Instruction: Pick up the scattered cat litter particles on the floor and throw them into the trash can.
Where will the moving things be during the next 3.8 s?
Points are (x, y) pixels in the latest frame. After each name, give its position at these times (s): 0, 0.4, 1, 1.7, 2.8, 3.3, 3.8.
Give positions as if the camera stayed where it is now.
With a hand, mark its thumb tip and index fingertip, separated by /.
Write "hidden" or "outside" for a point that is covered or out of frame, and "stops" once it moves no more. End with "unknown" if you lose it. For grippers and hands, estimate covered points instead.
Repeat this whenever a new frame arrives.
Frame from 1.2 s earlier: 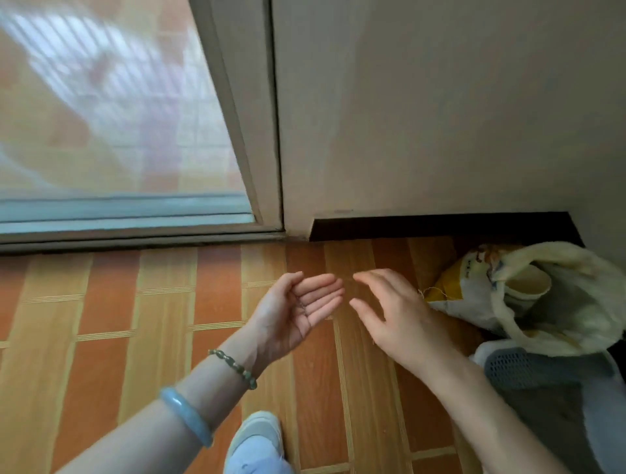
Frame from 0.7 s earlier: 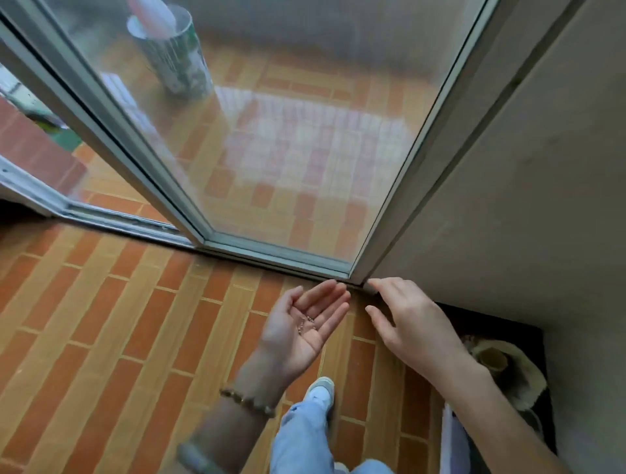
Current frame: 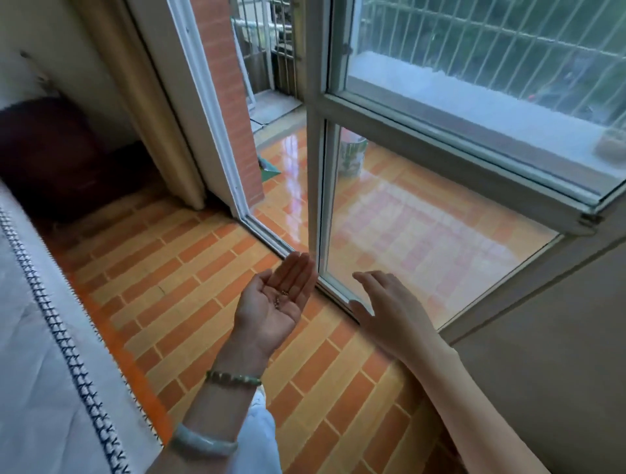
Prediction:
small cat litter particles: (279, 299) (169, 236) (173, 141) (221, 81) (306, 35) (326, 30) (337, 79)
left hand: (279, 270)/(306, 259) (169, 215)/(189, 200) (171, 129)/(191, 118) (222, 75)/(235, 64) (309, 31)/(318, 28) (329, 26)/(337, 23) (339, 79)/(346, 77)
right hand: (350, 296)/(351, 268) (240, 245)/(243, 216) (211, 141)/(210, 121) (247, 77)/(252, 69) (328, 36)/(332, 32) (348, 32)/(351, 30) (357, 77)/(360, 75)

